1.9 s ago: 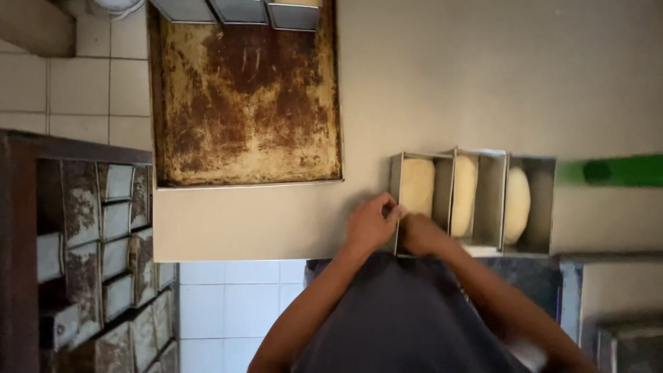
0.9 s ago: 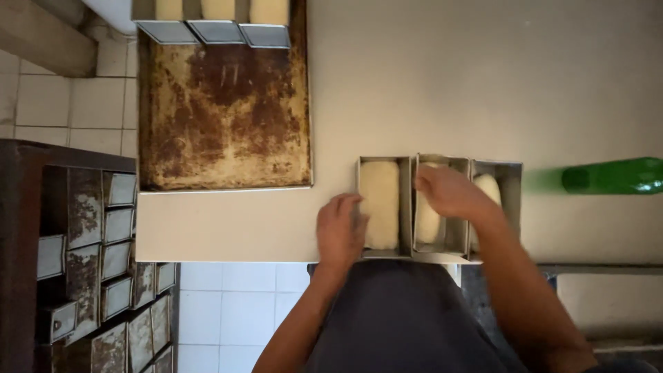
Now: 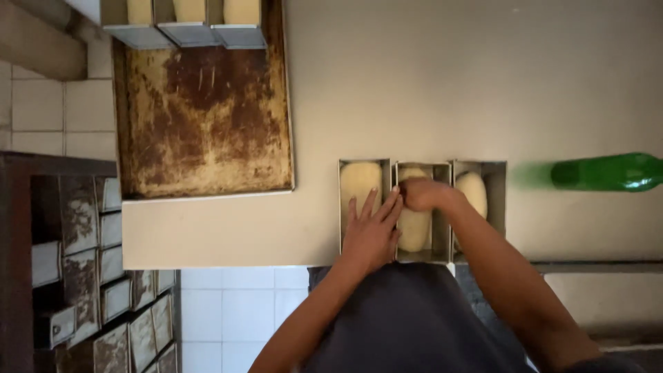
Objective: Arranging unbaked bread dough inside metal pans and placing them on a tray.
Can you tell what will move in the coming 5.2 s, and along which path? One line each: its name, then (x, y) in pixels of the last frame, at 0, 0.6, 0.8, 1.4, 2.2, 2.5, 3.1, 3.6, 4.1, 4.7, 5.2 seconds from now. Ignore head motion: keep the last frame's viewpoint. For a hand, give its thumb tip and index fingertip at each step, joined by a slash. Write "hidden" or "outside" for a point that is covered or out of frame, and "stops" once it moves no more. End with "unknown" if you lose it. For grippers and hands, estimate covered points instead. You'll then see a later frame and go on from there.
left hand: (400, 232)/(402, 194) (402, 234)/(406, 194) (400, 237)/(403, 196) (430, 264)/(411, 194) (428, 264)/(409, 193) (430, 268)/(410, 193) (429, 266)/(409, 194) (432, 266)/(412, 192) (434, 267)/(416, 192) (431, 267)/(412, 192) (438, 264)/(416, 192)
right hand: (403, 203)/(405, 200) (405, 216)/(401, 206) (408, 194)/(405, 191) (423, 249)/(429, 244) (423, 247)/(425, 243) (418, 258)/(419, 251) (405, 195)/(405, 193) (420, 245)/(423, 241) (423, 214)/(429, 214) (408, 245)/(405, 236) (408, 196)/(411, 194)

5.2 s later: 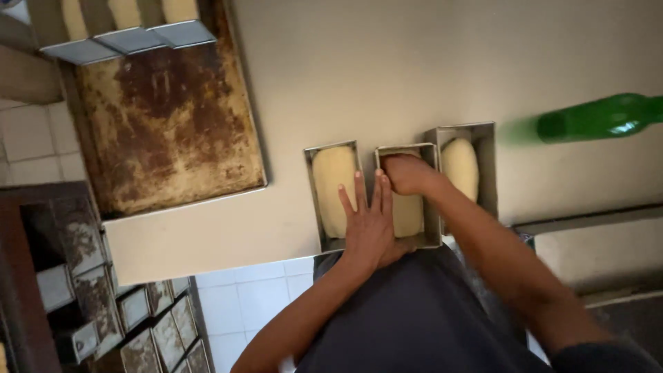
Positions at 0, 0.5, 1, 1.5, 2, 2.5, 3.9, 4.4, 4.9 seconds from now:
left hand: (417, 245)/(383, 175) (450, 238)/(439, 172) (459, 236)/(443, 171) (461, 236)/(444, 173) (457, 231)/(440, 170) (455, 233)/(444, 174) stops
right hand: (385, 177)/(388, 175) (445, 200)/(444, 196) (450, 175)/(454, 174) (449, 226)/(446, 216) (440, 165)/(454, 164) (447, 223)/(445, 216) (446, 196)/(449, 194) (453, 186)/(456, 186) (453, 226)/(452, 220)

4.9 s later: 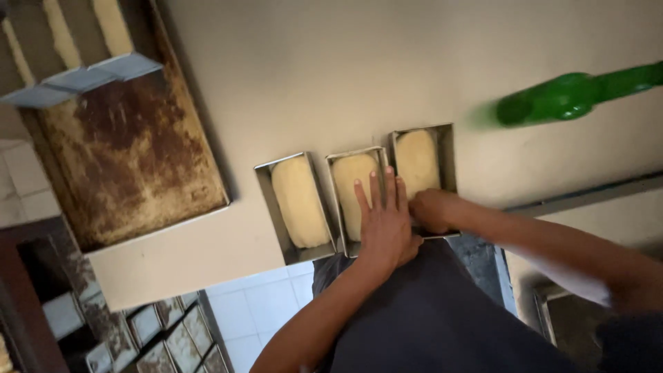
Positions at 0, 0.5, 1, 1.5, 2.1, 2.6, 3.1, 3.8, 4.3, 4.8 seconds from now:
metal loaf pan with dough: (296, 206) (296, 206) (296, 206) (288, 207) (347, 188) stops
metal loaf pan with dough: (360, 201) (360, 201) (360, 201) (342, 189) (287, 194) stops
metal loaf pan with dough: (425, 179) (425, 179) (425, 179) (431, 177) (400, 178) stops
left hand: (419, 238)/(398, 175) (421, 242)/(400, 178) (412, 233)/(400, 171) (313, 207)/(311, 195) (320, 179)/(305, 188) (379, 217)/(365, 178) (377, 222)/(368, 179) stops
right hand: (425, 223)/(425, 216) (399, 182)/(403, 176) (410, 161)/(409, 159) (410, 175)/(405, 167) (420, 173)/(433, 171) (394, 165)/(396, 162) (399, 194)/(406, 190) (392, 171)/(394, 168) (395, 189)/(395, 185) (384, 205)/(385, 199)

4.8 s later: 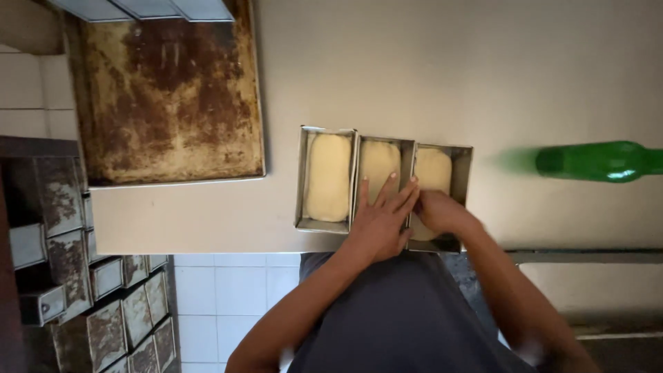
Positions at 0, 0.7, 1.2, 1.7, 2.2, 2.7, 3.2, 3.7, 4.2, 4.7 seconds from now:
metal loaf pan with dough: (326, 179) (326, 179) (326, 179) (326, 179) (326, 179) (320, 179) (319, 177) (316, 175) (314, 178) (314, 184)
left hand: (408, 232)/(414, 186) (407, 233)/(413, 185) (409, 234)/(415, 185) (405, 241)/(415, 187) (403, 242)/(413, 188) (348, 193)/(346, 174) (346, 195)/(342, 176) (345, 192)/(339, 175) (336, 198)/(332, 178) (288, 185)/(287, 179)
right hand: (408, 214)/(408, 208) (420, 164)/(422, 161) (429, 211)/(433, 208) (411, 235)/(413, 229) (420, 170)/(425, 170) (373, 171)/(379, 173) (361, 215)/(365, 212) (368, 177)/(369, 169) (365, 157)/(368, 152) (312, 168)/(321, 170)

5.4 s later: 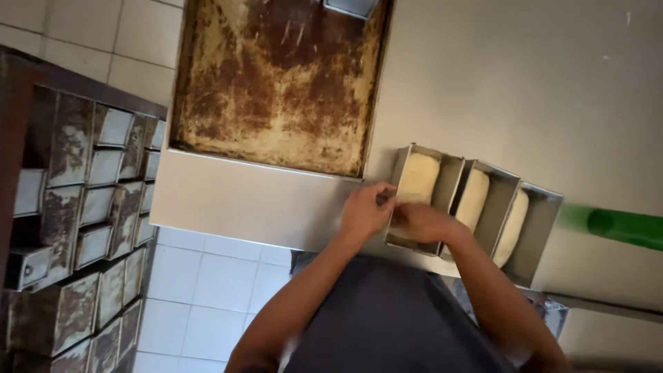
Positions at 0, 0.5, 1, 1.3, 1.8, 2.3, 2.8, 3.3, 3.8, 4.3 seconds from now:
metal loaf pan with dough: (423, 199) (423, 201) (424, 203) (416, 204) (417, 208) (416, 213) (423, 213) (426, 213) (421, 212) (417, 210)
left hand: (397, 203)/(392, 194) (399, 204)/(392, 200) (400, 211)/(392, 204) (393, 210)/(385, 204) (393, 212)/(385, 208) (396, 219)/(386, 214) (397, 217)/(390, 213) (397, 218)/(389, 215) (399, 214)/(391, 209) (399, 214)/(392, 210)
right hand: (395, 223)/(395, 217) (411, 175)/(416, 176) (410, 222)/(419, 222) (395, 242)/(398, 241) (402, 185)/(406, 187) (407, 219)/(413, 218) (392, 248)/(390, 242) (408, 191)/(403, 180) (416, 190)/(416, 163) (413, 191)/(420, 174)

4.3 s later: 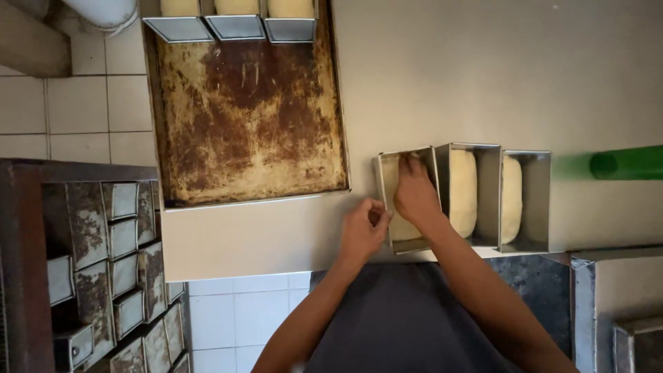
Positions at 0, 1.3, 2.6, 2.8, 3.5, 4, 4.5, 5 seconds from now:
metal loaf pan with dough: (471, 195) (471, 195) (471, 195) (471, 195) (471, 195) (474, 192) (555, 145) (557, 194)
metal loaf pan with dough: (409, 200) (398, 194) (398, 194) (398, 194) (398, 194) (398, 195) (414, 197) (434, 205)
metal loaf pan with dough: (523, 201) (523, 201) (523, 201) (523, 201) (523, 201) (529, 198) (518, 186) (492, 197)
left hand: (388, 210)/(381, 208) (454, 256)/(461, 218) (500, 273)/(513, 236) (501, 273)/(514, 236) (505, 271)/(511, 237) (431, 207)/(443, 197) (419, 179)/(409, 175) (427, 200)/(416, 205)
right hand: (400, 183)/(402, 165) (449, 173)/(450, 160) (500, 178)/(492, 160) (494, 174)/(488, 162) (504, 176)/(498, 161) (507, 200)/(491, 189) (525, 169)/(532, 161) (496, 192)/(508, 188)

